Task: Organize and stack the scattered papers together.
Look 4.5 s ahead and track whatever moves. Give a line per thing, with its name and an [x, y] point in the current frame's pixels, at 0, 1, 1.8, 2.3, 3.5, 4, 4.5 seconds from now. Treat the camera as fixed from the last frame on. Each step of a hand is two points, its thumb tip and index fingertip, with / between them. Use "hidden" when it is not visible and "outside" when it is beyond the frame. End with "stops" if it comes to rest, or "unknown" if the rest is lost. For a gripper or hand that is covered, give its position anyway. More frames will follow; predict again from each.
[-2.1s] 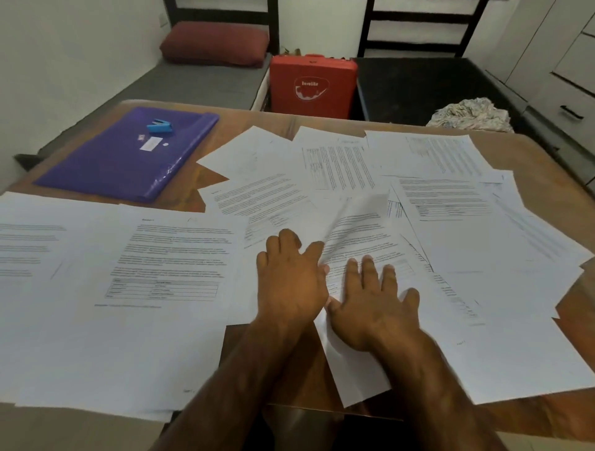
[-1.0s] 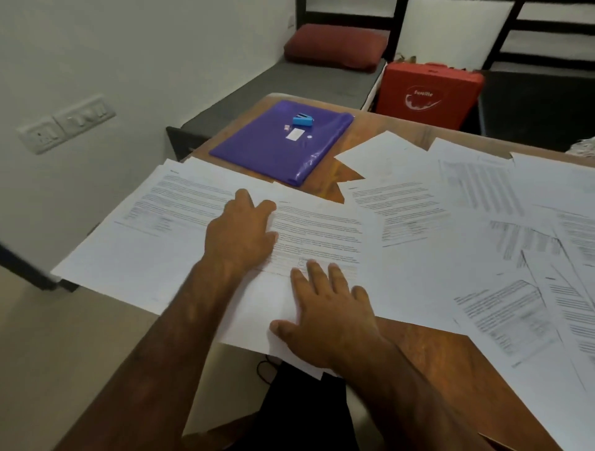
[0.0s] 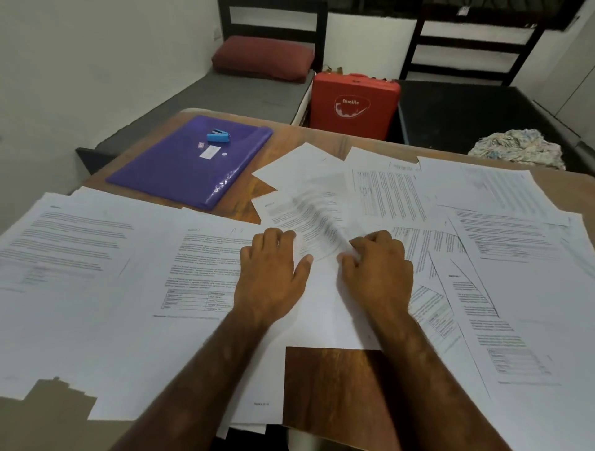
printed white sheet: [325, 256] [303, 291] [304, 292] [332, 295] outside outside outside
left hand: [310, 253]/[293, 233] [261, 275]/[265, 240] [259, 274]/[259, 251] [275, 284]/[277, 255] outside outside/[580, 362] [502, 366]/[488, 336]
right hand: [343, 249]/[353, 241] [340, 258]/[343, 239] [332, 266]/[333, 247] [354, 282]/[355, 263] outside outside [505, 309]/[510, 294]

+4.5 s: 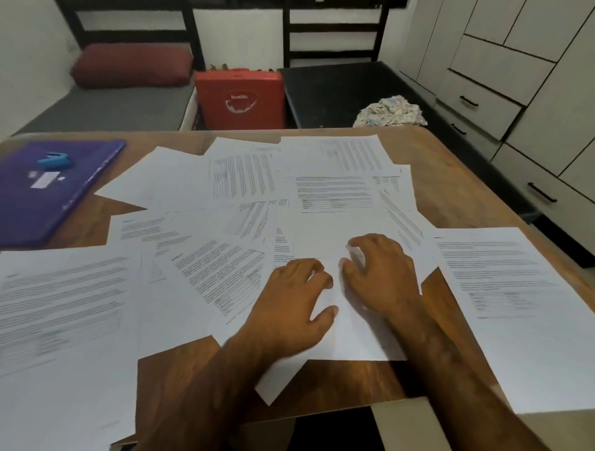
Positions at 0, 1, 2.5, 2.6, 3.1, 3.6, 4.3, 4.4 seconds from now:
printed white sheet: [335, 155] [332, 154] [290, 191] [292, 191] [287, 190] [40, 283] outside outside
left hand: [338, 305]/[332, 283] [302, 183]/[294, 168] [257, 168]/[259, 156] [259, 169]/[260, 159] [254, 164]/[252, 154] [5, 259]/outside outside outside
right hand: [340, 255]/[351, 241] [307, 166]/[323, 164] [321, 166]/[321, 156] [321, 165]/[321, 156] [310, 159]/[310, 145] [89, 236]/[81, 221] outside outside

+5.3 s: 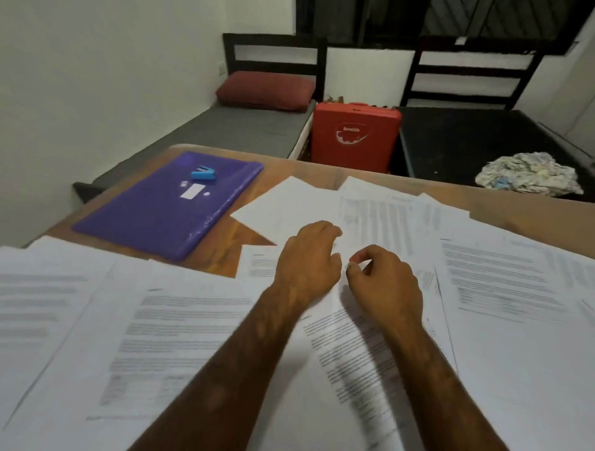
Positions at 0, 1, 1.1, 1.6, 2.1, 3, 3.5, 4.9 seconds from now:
printed white sheet: [353, 228] [355, 272] [357, 271] [440, 307] outside outside stops
printed white sheet: [511, 312] [511, 312] [511, 312] [511, 312] [511, 312] [511, 312] [505, 326] [145, 390]
left hand: [346, 248]/[341, 225] [325, 211]/[294, 195] [320, 213]/[289, 197] [386, 249]/[372, 230] outside [488, 339]/[456, 305] [491, 338]/[448, 294] [107, 346]/[79, 310]
right hand: [350, 256]/[353, 256] [411, 247]/[413, 220] [413, 248]/[410, 219] [529, 263]/[542, 227] outside [543, 331]/[588, 320] [538, 333]/[566, 315] [215, 359]/[245, 332]

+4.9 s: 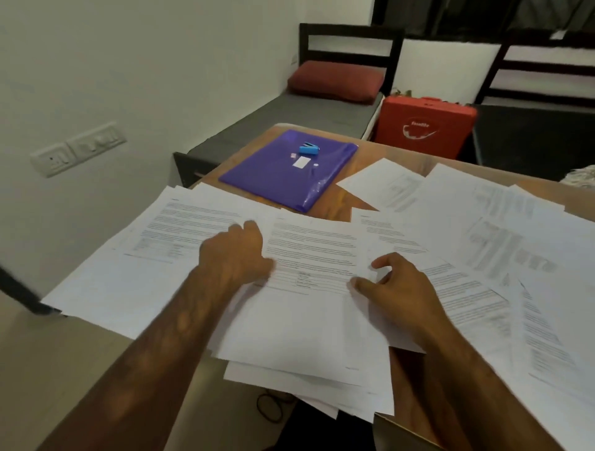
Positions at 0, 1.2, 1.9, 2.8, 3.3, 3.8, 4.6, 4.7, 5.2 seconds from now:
printed white sheet: [302, 290] hidden hidden [263, 275] stops
printed white sheet: hidden outside outside [581, 274] [511, 270] [495, 289] outside outside outside
left hand: [276, 256]/[253, 231] outside/[582, 285] outside [565, 224]/[540, 209] [480, 207]/[471, 193] [448, 239]/[439, 219] outside outside [550, 309]/[505, 288]
right hand: [352, 278]/[372, 265] outside outside outside outside [555, 261]/[564, 247] outside outside outside

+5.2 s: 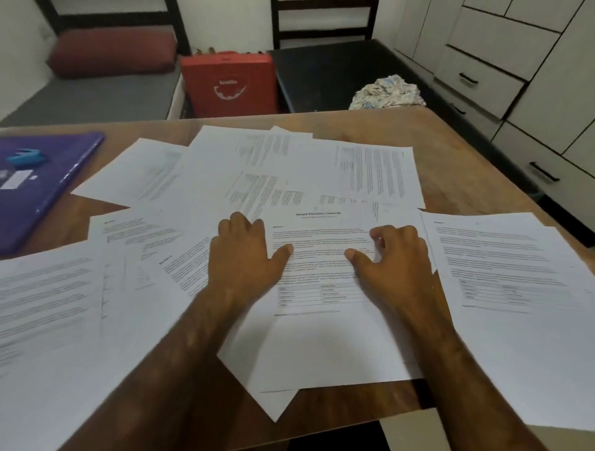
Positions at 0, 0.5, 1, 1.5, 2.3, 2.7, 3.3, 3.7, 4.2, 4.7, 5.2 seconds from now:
printed white sheet with bold title: [324, 293] [319, 290] [327, 293] [451, 270] [548, 305] [452, 282] [452, 282] [452, 282] [452, 282] hidden hidden
printed white sheet: hidden hidden hidden hidden [319, 211] [319, 211] [288, 168] [253, 292] [215, 304] [119, 307] [411, 292]
left hand: [289, 243]/[259, 239] [287, 242]/[276, 230] [291, 229]/[298, 211] [359, 208]/[362, 198] [404, 231]/[400, 221] [291, 227]/[284, 219] [266, 212]/[272, 203] [218, 226]/[223, 201] [173, 224]/[177, 190] [66, 248]/[76, 228] [343, 238]/[347, 215]
right hand: [350, 248]/[374, 231] [352, 247]/[374, 231] [350, 244]/[371, 224] [471, 207]/[477, 180] [430, 251]/[455, 214] [312, 189]/[323, 173] [320, 176]/[317, 179] [336, 279]/[305, 282] [278, 264]/[273, 252] [207, 270]/[201, 262] [441, 258]/[451, 231]

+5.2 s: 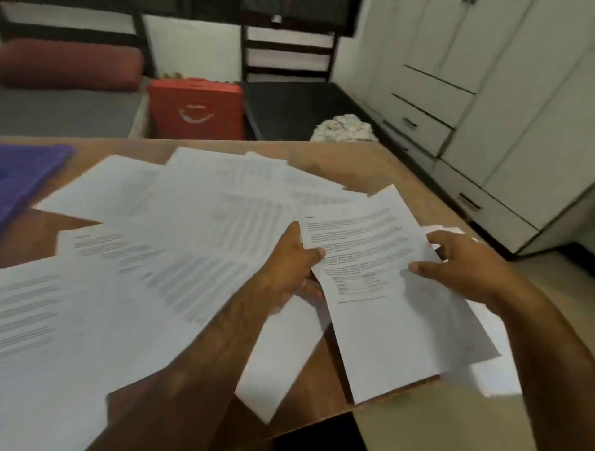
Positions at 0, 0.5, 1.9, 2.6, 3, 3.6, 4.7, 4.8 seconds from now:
printed white sheet: [386, 288] [477, 298] [434, 284] [434, 284] hidden hidden hidden hidden
printed white sheet: [223, 223] [223, 223] [293, 230] [228, 268] [171, 283] [35, 237] outside outside
left hand: [323, 250]/[327, 230] [428, 253]/[417, 243] [262, 182]/[257, 181] [175, 234]/[170, 215] [106, 247]/[94, 231] outside [168, 222]/[165, 212] [210, 220]/[207, 208]
right hand: [404, 265]/[410, 243] [443, 281]/[449, 253] [312, 250]/[306, 209] [284, 255]/[272, 240] [223, 263]/[210, 253] [103, 249]/[102, 236] [202, 207]/[200, 203] [240, 208]/[242, 205]

